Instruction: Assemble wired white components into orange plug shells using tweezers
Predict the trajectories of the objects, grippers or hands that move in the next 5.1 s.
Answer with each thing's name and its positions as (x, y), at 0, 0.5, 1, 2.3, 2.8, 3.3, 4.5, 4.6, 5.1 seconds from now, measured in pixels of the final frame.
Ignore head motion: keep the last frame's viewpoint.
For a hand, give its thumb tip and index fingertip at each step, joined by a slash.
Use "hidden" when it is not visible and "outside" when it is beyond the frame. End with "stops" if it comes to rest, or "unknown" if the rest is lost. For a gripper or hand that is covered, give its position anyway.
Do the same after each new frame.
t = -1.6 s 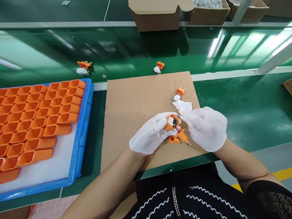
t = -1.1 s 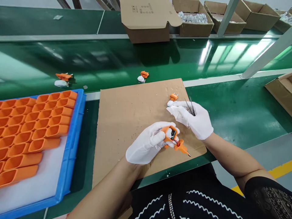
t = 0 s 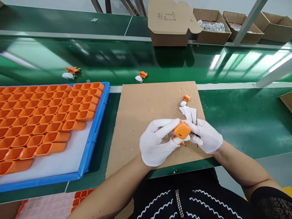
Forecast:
orange plug shell with wired insert: (182, 130) (182, 131) (170, 121) (169, 120) (169, 120) (169, 120) (173, 120) (173, 119) (177, 129)
metal tweezers: (196, 120) (197, 120) (196, 121) (191, 124) (191, 125) (191, 125) (206, 129) (209, 121) (191, 136)
left hand: (185, 136)/(183, 122) (184, 134)/(185, 119) (178, 124)/(168, 112) (173, 124)/(167, 110) (171, 122)/(166, 111) (171, 122)/(166, 110) (169, 113)/(178, 116) (170, 115)/(179, 115) (180, 117)/(183, 123)
right hand: (183, 121)/(178, 129) (182, 120)/(180, 125) (189, 121)/(181, 109) (194, 122)/(186, 122) (194, 125)/(183, 122) (197, 121)/(186, 122) (188, 124)/(184, 119) (192, 118)/(190, 113) (177, 138)/(175, 122)

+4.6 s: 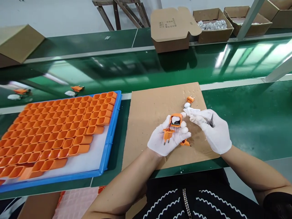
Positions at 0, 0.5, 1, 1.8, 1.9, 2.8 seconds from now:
orange plug shell with wired insert: (176, 120) (180, 130) (176, 129) (177, 131) stops
metal tweezers: (211, 121) (194, 137) (200, 126) (189, 126) (189, 126) (194, 128)
left hand: (173, 116)/(182, 117) (182, 119)/(186, 124) (177, 119)/(184, 133) (179, 118)/(177, 136) (180, 118)/(179, 137) (182, 118)/(183, 134)
right hand: (194, 119)/(192, 114) (181, 138)/(178, 124) (189, 128)/(193, 114) (198, 124)/(187, 122) (199, 124)/(187, 122) (198, 128)/(188, 125)

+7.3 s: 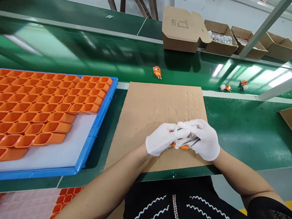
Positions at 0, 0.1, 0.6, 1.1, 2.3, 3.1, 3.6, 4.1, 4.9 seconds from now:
metal tweezers: (194, 138) (193, 140) (195, 141) (189, 147) (211, 136) (215, 143) (210, 145) (203, 146) (198, 148)
orange plug shell: (174, 143) (174, 142) (174, 143) (172, 134) (175, 124) (178, 125) (178, 124) (180, 127) (183, 130)
wired white component with orange plug cap: hidden hidden (186, 140) hidden (198, 123) (200, 128) (196, 129) (192, 130) (192, 131)
left hand: (192, 132)/(177, 143) (191, 133)/(178, 143) (190, 128)/(182, 141) (189, 127)/(178, 140) (180, 128)/(175, 110) (175, 125)/(182, 118) (178, 130)/(182, 118) (182, 133)/(187, 122) (183, 137)/(188, 124)

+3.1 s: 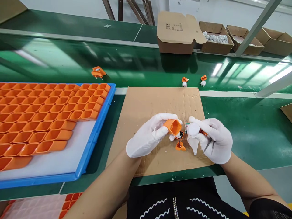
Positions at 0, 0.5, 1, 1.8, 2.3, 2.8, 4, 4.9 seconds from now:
metal tweezers: (209, 144) (206, 146) (199, 147) (195, 150) (194, 148) (202, 150) (193, 151) (186, 145)
orange plug shell: (172, 127) (172, 126) (174, 129) (178, 131) (176, 137) (172, 126) (179, 133) (184, 132)
wired white component with orange plug cap: (194, 129) (191, 130) (188, 131) (188, 132) (186, 132) (189, 133) (187, 134) (188, 130)
left hand: (170, 127)/(177, 119) (173, 132)/(176, 120) (177, 135)/(181, 124) (178, 139)/(183, 125) (177, 142)/(189, 129) (173, 130)/(176, 118) (178, 141)/(184, 128) (186, 140)/(188, 126)
right hand: (192, 132)/(192, 117) (192, 131)/(187, 119) (189, 132)/(185, 123) (192, 132)/(187, 123) (193, 131)/(187, 123) (190, 132)/(189, 124) (197, 133)/(188, 124) (195, 133)/(190, 122)

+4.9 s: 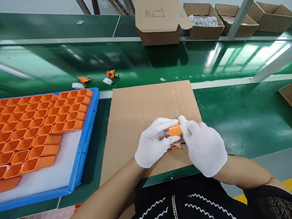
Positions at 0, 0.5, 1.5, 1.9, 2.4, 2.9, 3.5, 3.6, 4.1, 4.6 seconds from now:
metal tweezers: (179, 144) (192, 144) (199, 123) (186, 137) (211, 127) (198, 123) (191, 121) (194, 112) (191, 115) (188, 119)
orange plug shell: (175, 131) (166, 127) (172, 130) (169, 140) (168, 125) (172, 129) (174, 133) (172, 130) (167, 127) (169, 129)
wired white component with orange plug cap: (178, 129) (178, 126) (184, 135) (180, 131) (175, 127) (176, 131) (179, 133) (178, 131) (175, 128) (176, 130)
left hand: (179, 139)/(178, 124) (172, 136)/(167, 121) (179, 136)/(175, 117) (185, 141)/(179, 123) (174, 131)/(167, 119) (173, 137)/(175, 121) (176, 138)/(182, 126) (177, 137)/(179, 122) (174, 135)/(172, 117) (175, 137)/(172, 121)
right hand: (188, 129)/(182, 118) (176, 136)/(178, 112) (180, 129)/(176, 130) (172, 147)/(185, 135) (192, 122)/(180, 114) (175, 136)/(181, 125) (177, 132)/(182, 128) (184, 123)/(179, 117) (188, 121)/(180, 106) unknown

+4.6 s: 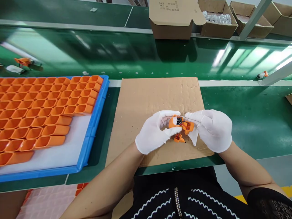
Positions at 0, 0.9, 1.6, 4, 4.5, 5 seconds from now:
metal tweezers: (195, 114) (190, 120) (195, 120) hidden (199, 121) (205, 82)
orange plug shell: (175, 122) (175, 123) (179, 126) (178, 131) (178, 126) (195, 84)
wired white component with orange plug cap: (182, 123) (182, 125) (184, 129) (182, 135) (182, 129) hidden
left hand: (181, 130)/(179, 115) (181, 131)/(180, 117) (183, 136)/(184, 121) (179, 137)/(184, 129) (182, 133)/(183, 117) (179, 128)/(171, 103)

